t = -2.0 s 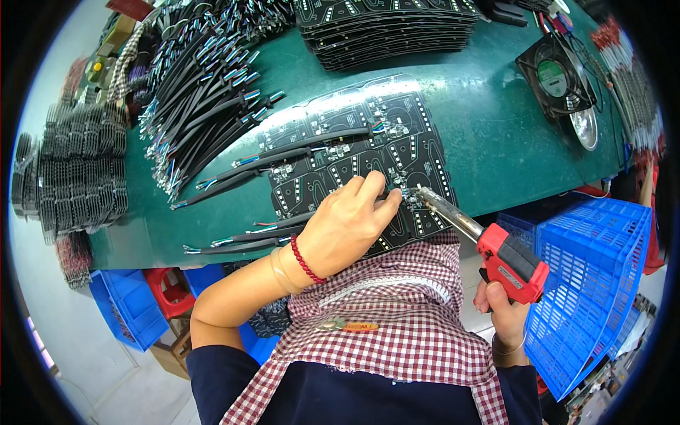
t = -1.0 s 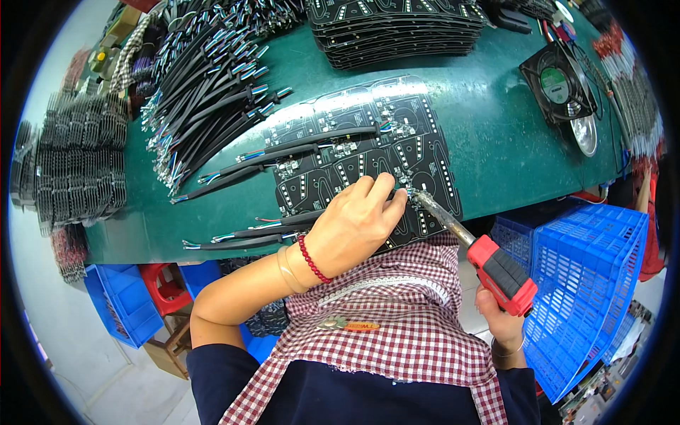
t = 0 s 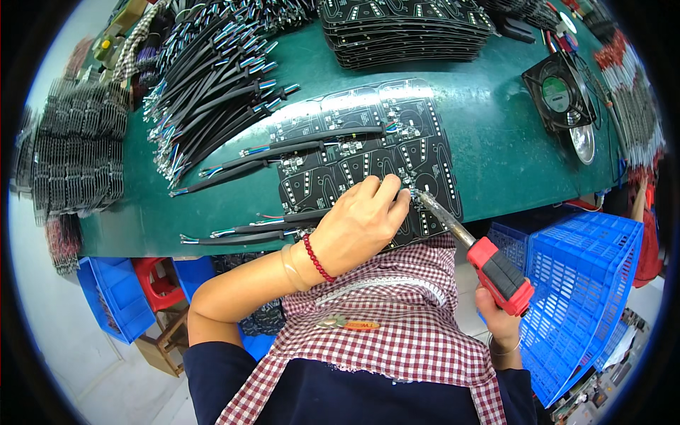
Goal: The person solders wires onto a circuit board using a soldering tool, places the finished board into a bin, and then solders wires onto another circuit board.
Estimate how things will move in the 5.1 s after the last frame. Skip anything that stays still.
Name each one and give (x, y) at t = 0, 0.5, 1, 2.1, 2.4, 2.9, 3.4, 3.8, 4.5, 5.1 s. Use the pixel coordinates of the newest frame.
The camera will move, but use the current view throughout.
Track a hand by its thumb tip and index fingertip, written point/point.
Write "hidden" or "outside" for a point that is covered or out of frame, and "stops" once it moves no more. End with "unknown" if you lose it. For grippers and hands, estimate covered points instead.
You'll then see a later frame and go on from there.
red soldering gun: (493, 267) (495, 266) (497, 266) (490, 272) (489, 274) (498, 275) (491, 272) (516, 264) (511, 248) (518, 233)
right hand: (472, 292)/(480, 279) (472, 293)/(481, 279) (474, 294)/(484, 275) (467, 293)/(476, 276) (464, 294)/(476, 275) (471, 294)/(479, 281) (468, 293)/(472, 280) (500, 286)/(496, 264) (496, 271)/(496, 264) (509, 257)/(504, 255)

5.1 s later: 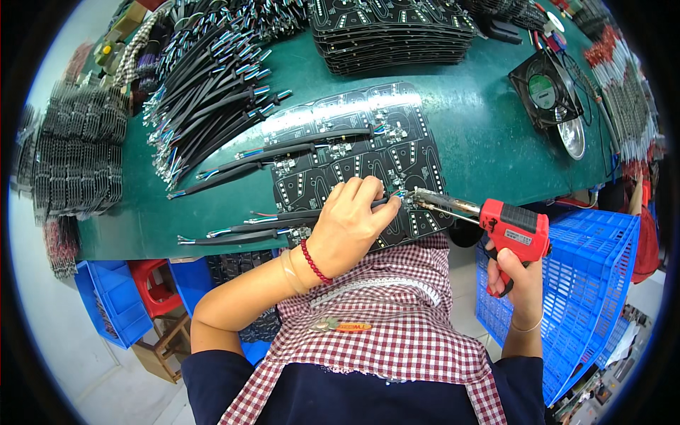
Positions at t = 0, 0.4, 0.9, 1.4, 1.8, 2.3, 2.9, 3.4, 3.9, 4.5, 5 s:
red soldering gun: (508, 228) (513, 226) (511, 234) (497, 243) (511, 249) (511, 231) (546, 218) (553, 222) (554, 223) (561, 223) (563, 224)
left hand: (375, 214)/(395, 201) (375, 214)/(395, 200) (374, 214)/(395, 200) (376, 214)/(393, 199) (376, 214)/(395, 199) (368, 214)/(394, 201) (408, 293)/(392, 290) (412, 285)/(407, 277) (410, 278)/(406, 275) (340, 263)/(335, 177) (339, 263)/(347, 178)
right hand: (500, 252)/(495, 251) (510, 248)/(498, 241) (506, 256)/(494, 247) (484, 267)/(480, 262) (492, 271)/(487, 258) (498, 251)/(492, 240) (534, 234)/(523, 221) (543, 236)/(529, 221) (545, 235)/(532, 221) (553, 235)/(540, 220) (556, 235)/(542, 221)

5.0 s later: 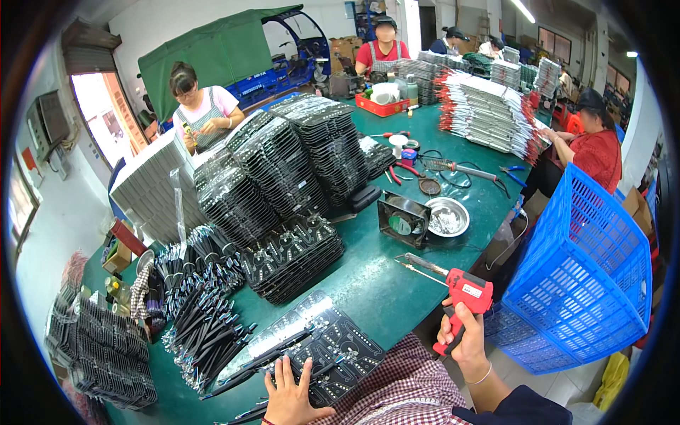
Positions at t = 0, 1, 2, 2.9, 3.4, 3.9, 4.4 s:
red soldering gun: (465, 289) (474, 290) (467, 288) (553, 274) (509, 229) (527, 264) (522, 263)
black circuit board panel with wires: (312, 352) (294, 345) (295, 341) (299, 339) (302, 339) (298, 337) (306, 338)
left hand: (332, 411)/(306, 360) (308, 386)/(285, 333) (296, 356)/(269, 318) (296, 355)/(269, 320) (297, 354)/(271, 322) (295, 353)/(268, 323) (299, 356)/(276, 317)
right hand: (462, 302)/(449, 303) (470, 302)/(456, 301) (461, 302)/(449, 300) (545, 274)/(537, 264) (503, 237)/(489, 234) (518, 273)/(508, 270) (514, 272)/(500, 268)

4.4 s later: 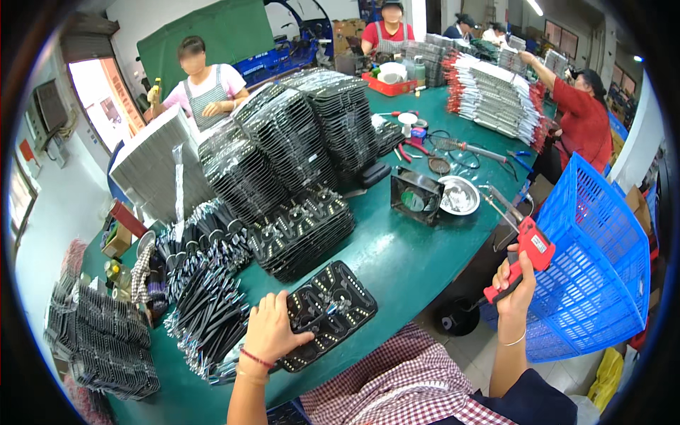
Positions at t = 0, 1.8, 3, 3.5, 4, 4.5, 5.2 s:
red soldering gun: (533, 243) (527, 244) (511, 241) (516, 243) stops
left hand: (309, 336)/(285, 295) (297, 318)/(288, 292) (327, 317)/(312, 285) (327, 318)/(336, 289) (332, 328)/(353, 307) (326, 310)/(346, 287) (319, 335)/(311, 314)
right hand: (526, 252)/(513, 247) (520, 253)/(508, 248) (505, 250)/(492, 248) (510, 252)/(498, 250) stops

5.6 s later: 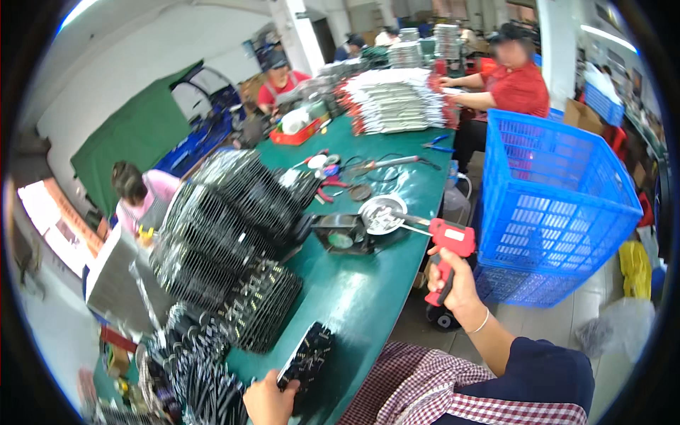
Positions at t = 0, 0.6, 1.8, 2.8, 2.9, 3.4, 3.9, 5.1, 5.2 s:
red soldering gun: (448, 237) (451, 245) (471, 235) (434, 198) (438, 182) (437, 185) (451, 242) (460, 248) (463, 246)
black circuit board panel with wires: (304, 362) (303, 357) (285, 414) (316, 322) (327, 334) (345, 409) (364, 421) (382, 416) (369, 424)
left hand: (294, 385)/(278, 380) (291, 386)/(267, 355) outside (296, 345)/(284, 334) (313, 352)/(300, 343) outside/(315, 416) outside outside/(370, 417) outside
right hand: (445, 249)/(433, 254) (447, 257)/(434, 258) (470, 247)/(454, 246) (436, 219)/(420, 215) (432, 203)/(419, 200) (428, 214)/(419, 208) (447, 265)/(437, 260) (453, 274)/(445, 264) (455, 271)/(448, 262)

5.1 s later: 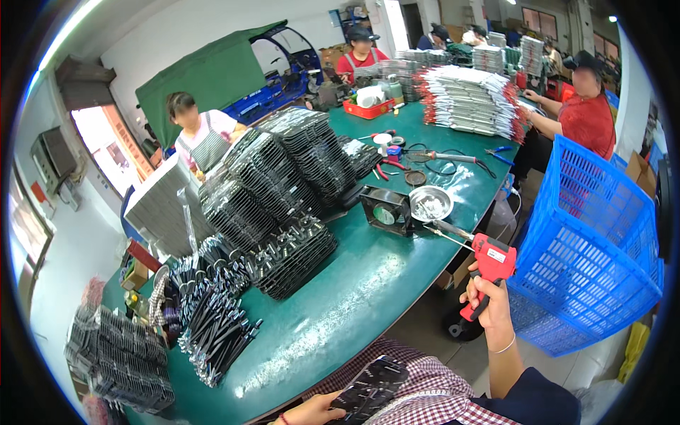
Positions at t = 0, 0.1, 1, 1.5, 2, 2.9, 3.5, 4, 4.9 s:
red soldering gun: (491, 256) (494, 255) (463, 223) (475, 214) (469, 206) (454, 229) (467, 246) (465, 256) (405, 281)
black circuit board panel with wires: (361, 395) (346, 397) outside outside outside outside hidden hidden hidden
left hand: (343, 415)/(350, 392) (326, 419)/(330, 399) outside outside outside outside outside outside (388, 334)/(379, 338)
right hand: (477, 279)/(473, 267) (480, 277)/(476, 266) (454, 237)/(445, 228) (470, 231)/(459, 223) (469, 224)/(459, 216) (445, 246)/(438, 229) (461, 268)/(455, 258) (452, 275)/(446, 265) (382, 342)/(394, 312)

